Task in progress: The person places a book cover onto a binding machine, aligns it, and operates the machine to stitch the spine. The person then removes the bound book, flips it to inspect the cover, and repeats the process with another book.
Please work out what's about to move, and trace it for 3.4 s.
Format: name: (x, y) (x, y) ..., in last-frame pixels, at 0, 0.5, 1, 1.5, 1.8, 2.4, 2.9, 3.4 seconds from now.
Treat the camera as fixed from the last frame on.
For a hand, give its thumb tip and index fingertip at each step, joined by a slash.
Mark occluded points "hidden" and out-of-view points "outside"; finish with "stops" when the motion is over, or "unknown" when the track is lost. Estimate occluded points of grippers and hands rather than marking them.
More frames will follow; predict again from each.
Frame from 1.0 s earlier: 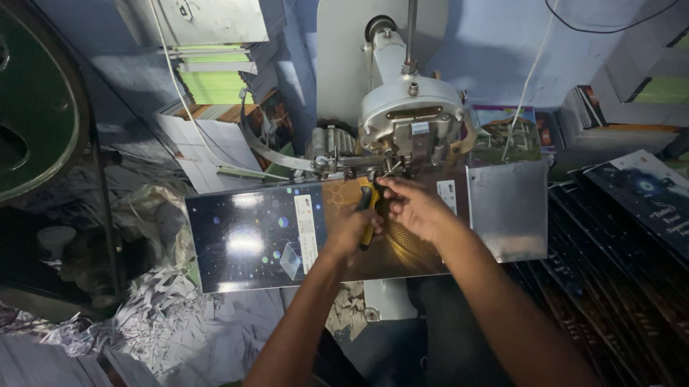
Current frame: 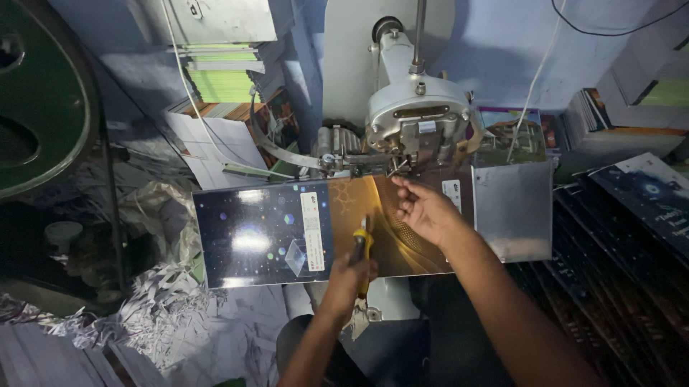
yellow and black pliers: (362, 252) (359, 274) (357, 258) (367, 223) (366, 211) (364, 208) (370, 207) (373, 207)
left hand: (369, 264)/(374, 264) (367, 290)/(370, 280) (365, 276)/(368, 272) (379, 240)/(383, 237) (378, 226)/(381, 222) (378, 221)/(380, 214) stops
right hand: (408, 183)/(397, 182) (373, 191)/(360, 186) (370, 194)/(357, 193) (371, 199)/(366, 193) (367, 199)/(363, 190) (362, 201)/(364, 187) (369, 200)/(368, 183) (373, 199)/(370, 182)

